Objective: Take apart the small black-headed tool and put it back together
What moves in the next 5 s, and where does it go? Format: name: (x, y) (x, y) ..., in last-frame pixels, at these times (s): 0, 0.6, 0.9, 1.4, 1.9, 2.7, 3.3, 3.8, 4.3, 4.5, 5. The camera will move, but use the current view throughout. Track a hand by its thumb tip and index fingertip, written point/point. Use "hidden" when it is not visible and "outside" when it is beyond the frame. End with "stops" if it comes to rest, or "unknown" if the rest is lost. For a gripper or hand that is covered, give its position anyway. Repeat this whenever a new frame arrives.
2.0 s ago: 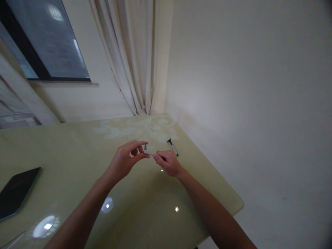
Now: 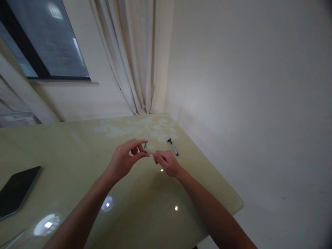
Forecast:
white toothbrush with dark bristles: (154, 154) (154, 153) (156, 149) (153, 153) (153, 154) (153, 153) (152, 153) (168, 144) (177, 139) (178, 141) (179, 143)
small razor blade cartridge: (146, 147) (146, 146) (146, 149) (145, 146) (145, 147) (145, 148) (144, 144) (153, 156) (162, 146) stops
left hand: (149, 151)/(148, 143) (149, 151)/(149, 143) (150, 153)/(149, 145) (149, 151)/(148, 144) (149, 152)/(148, 144) (149, 152)/(148, 145) (147, 149)/(145, 141) (155, 160)/(154, 153) (165, 149)/(162, 145) stops

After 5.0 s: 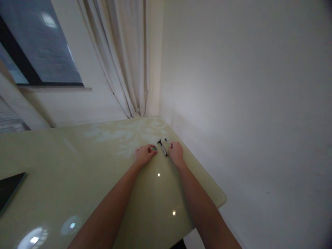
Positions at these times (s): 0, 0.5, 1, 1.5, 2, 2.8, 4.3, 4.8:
black and silver razor handle: (163, 148) (163, 148) (163, 148) hidden hidden (163, 147) (125, 153) (126, 156)
white toothbrush with dark bristles: (170, 145) (170, 147) (170, 147) (170, 147) (170, 147) hidden (168, 146) (139, 152)
small razor blade cartridge: (155, 149) (156, 149) (156, 149) (157, 148) (143, 147) (119, 158) stops
small razor blade cartridge: (159, 140) (159, 140) (159, 140) hidden hidden (159, 141) (122, 148) (123, 147)
left hand: (156, 151)/(154, 148) (148, 163)/(148, 166) (118, 165)/(113, 181) (114, 158)/(111, 176) (115, 158)/(114, 175) (145, 166)/(144, 169) (128, 159)/(121, 170) (122, 160)/(117, 154)
right hand: (172, 147)/(170, 147) (152, 146)/(151, 146) (129, 174)/(135, 172) (160, 151)/(157, 143) (146, 152)/(144, 147) (165, 141)/(166, 143) (170, 147)/(170, 147) (145, 152)/(145, 152)

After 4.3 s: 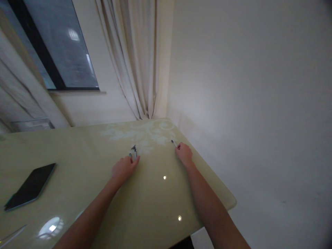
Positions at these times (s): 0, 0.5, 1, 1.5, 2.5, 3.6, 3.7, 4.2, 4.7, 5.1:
black and silver razor handle: (135, 152) (137, 155) (137, 155) (137, 155) (137, 155) (136, 147) (143, 147) (158, 149) (152, 162) (154, 165)
white toothbrush with dark bristles: (177, 147) (151, 151) (142, 152) stops
small razor blade cartridge: (133, 147) (134, 147) (134, 147) (134, 147) (134, 147) (135, 136) (143, 135) (155, 140) (146, 158) (146, 161)
left hand: (138, 158)/(132, 168) (132, 159)/(128, 153) (131, 157)/(130, 154) (131, 157)/(127, 152) (137, 165)/(131, 164) (136, 157)/(136, 161) (141, 158)/(142, 162) (147, 161)/(148, 164) (148, 163)/(149, 152) (152, 168)/(152, 157)
right hand: (178, 148)/(178, 149) (154, 152)/(154, 153) (145, 153)/(145, 151) (144, 153)/(147, 151) (156, 157)/(157, 160) (154, 154)/(154, 159) (155, 150)/(151, 155) (157, 149)/(154, 154) (152, 159)/(151, 169) (152, 161)/(155, 172)

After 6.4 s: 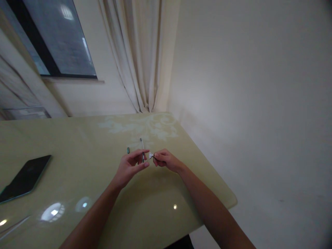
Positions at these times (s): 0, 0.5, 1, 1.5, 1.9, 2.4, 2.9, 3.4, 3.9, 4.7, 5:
black and silver razor handle: (156, 158) (173, 142) (176, 141) (171, 143) (167, 145) (166, 147) (165, 150) (164, 151) (162, 158) (158, 153) (156, 151)
small razor blade cartridge: (128, 150) (128, 150) (128, 150) (128, 150) (129, 150) (133, 153) (152, 156) (154, 157) (151, 153) (147, 147) (145, 145)
small razor blade cartridge: (144, 158) (162, 146) (165, 142) stops
left hand: (149, 163)/(149, 151) (163, 151)/(161, 145) (166, 147)/(162, 140) (131, 152)/(128, 148) (130, 153)/(127, 147) (136, 154)/(135, 150) (154, 163)/(155, 153) (156, 164)/(157, 153) (151, 154)/(151, 160) (150, 153)/(153, 145) (149, 153)/(151, 143)
right hand: (155, 154)/(156, 165) (174, 134)/(169, 143) (177, 133)/(172, 141) (171, 136)/(167, 144) (167, 139)/(164, 148) (159, 144)/(160, 152) (156, 157)/(153, 158) (156, 159)/(154, 159) (153, 162)/(153, 159) unknown

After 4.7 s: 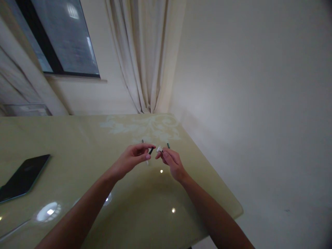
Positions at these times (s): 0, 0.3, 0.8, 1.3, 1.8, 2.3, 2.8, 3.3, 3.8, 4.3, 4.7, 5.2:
black and silver razor handle: (160, 156) (159, 154) (159, 154) (159, 155) (158, 155) (159, 153) (159, 153) (160, 153) (179, 140) (175, 144) (175, 144) (177, 146)
white toothbrush with dark bristles: (146, 153) (146, 153) (146, 153) (146, 153) (146, 153) (146, 153) (146, 153) (145, 151) (145, 150) (146, 152) (146, 154) (157, 149)
small razor blade cartridge: (151, 151) (150, 149) (152, 152) (152, 153) (152, 153) (153, 152) (152, 152) (152, 152) (176, 135) (172, 140) stops
left hand: (152, 156)/(155, 148) (152, 156)/(154, 146) (154, 160)/(156, 148) (154, 159)/(156, 147) (155, 158)/(156, 148) (154, 158)/(156, 147) (154, 157)/(155, 147) (154, 158)/(154, 147) (141, 160)/(148, 159) (148, 165)/(153, 166) (150, 165)/(155, 165) (155, 164)/(161, 163)

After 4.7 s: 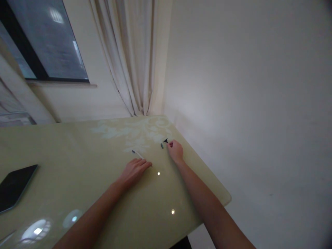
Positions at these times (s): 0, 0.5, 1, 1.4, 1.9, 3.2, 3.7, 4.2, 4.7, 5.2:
white toothbrush with dark bristles: (141, 156) (151, 150) (175, 136) (171, 136) (171, 136) (153, 150) stops
small razor blade cartridge: (162, 146) (162, 146) (162, 146) (162, 146) (162, 145) (144, 157) (144, 157) (145, 160) stops
left hand: (145, 167)/(151, 166) (150, 165)/(156, 163) (160, 151)/(156, 142) (158, 149)/(157, 147) (161, 148)/(161, 145) (147, 162)/(146, 154) (147, 163)/(145, 155) (146, 162)/(143, 161) (148, 164)/(146, 163) (148, 164)/(149, 155)
right hand: (168, 144)/(169, 145) (160, 142)/(159, 149) (174, 136)/(171, 145) (170, 137)/(169, 146) (171, 138)/(168, 145) (147, 157)/(149, 161) (147, 158)/(149, 163) (147, 160)/(150, 162) (149, 156)/(152, 159) (146, 157)/(147, 161)

